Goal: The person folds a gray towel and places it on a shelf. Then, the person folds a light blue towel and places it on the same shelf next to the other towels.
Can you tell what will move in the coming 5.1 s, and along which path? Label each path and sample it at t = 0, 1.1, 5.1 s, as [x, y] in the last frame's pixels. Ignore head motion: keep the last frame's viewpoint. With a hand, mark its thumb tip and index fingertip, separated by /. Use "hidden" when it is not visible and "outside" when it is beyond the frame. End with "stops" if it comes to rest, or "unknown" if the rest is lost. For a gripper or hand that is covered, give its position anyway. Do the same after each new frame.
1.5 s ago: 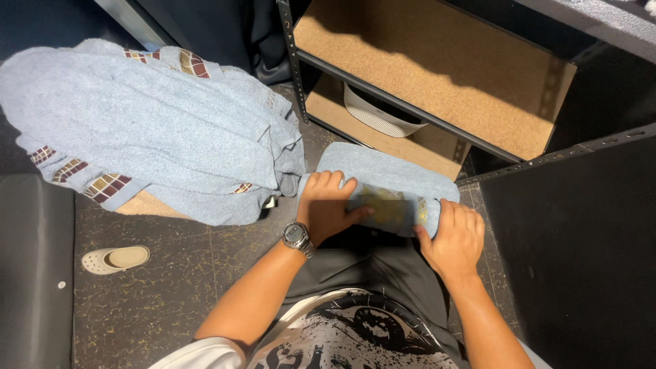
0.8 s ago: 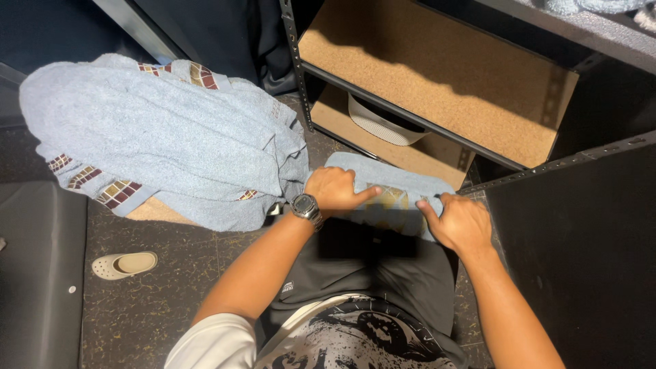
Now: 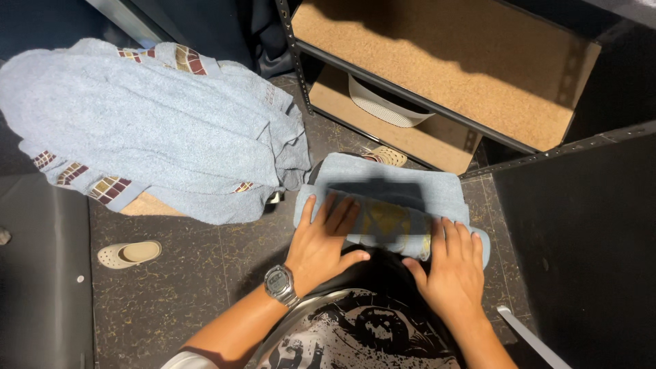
light blue towel with gold pattern: [387, 216] [397, 193] [368, 164]
left hand: [372, 261]/[356, 213] [391, 210]/[373, 204] [260, 147]/[324, 122]
right hand: [406, 264]/[440, 227] [417, 225]/[429, 194] [437, 209]/[411, 198]

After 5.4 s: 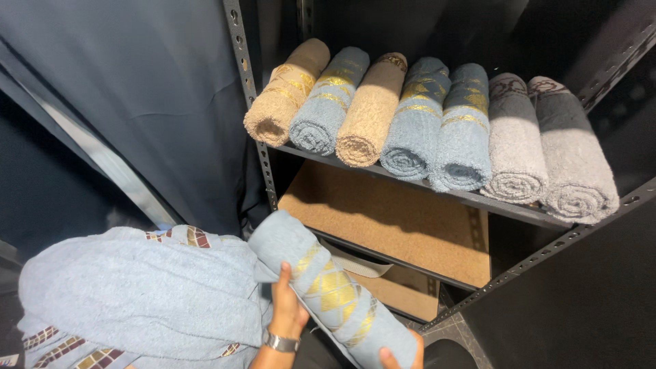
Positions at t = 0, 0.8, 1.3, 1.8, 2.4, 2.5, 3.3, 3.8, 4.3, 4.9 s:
light blue towel with gold pattern: [332, 291] [349, 106] [356, 87] [358, 77] [355, 79] [356, 80] [360, 73] [357, 76] [356, 88] [356, 88]
left hand: [287, 268]/[298, 261] [355, 16]/[362, 44] [367, 52]/[359, 65] [344, 98]/[336, 74] [350, 141]/[319, 103] [350, 142]/[313, 97] [337, 133]/[357, 95] [340, 141]/[359, 103] [290, 236]/[281, 200] [238, 341]/[203, 319]
right hand: [383, 357]/[405, 334] [326, 175]/[380, 126] [322, 89]/[369, 81] [354, 132]/[376, 97] [403, 133]/[414, 118] [402, 133]/[414, 118] [405, 135]/[416, 119] [406, 136]/[417, 118] [411, 138]/[416, 124] [288, 303]/[290, 271]

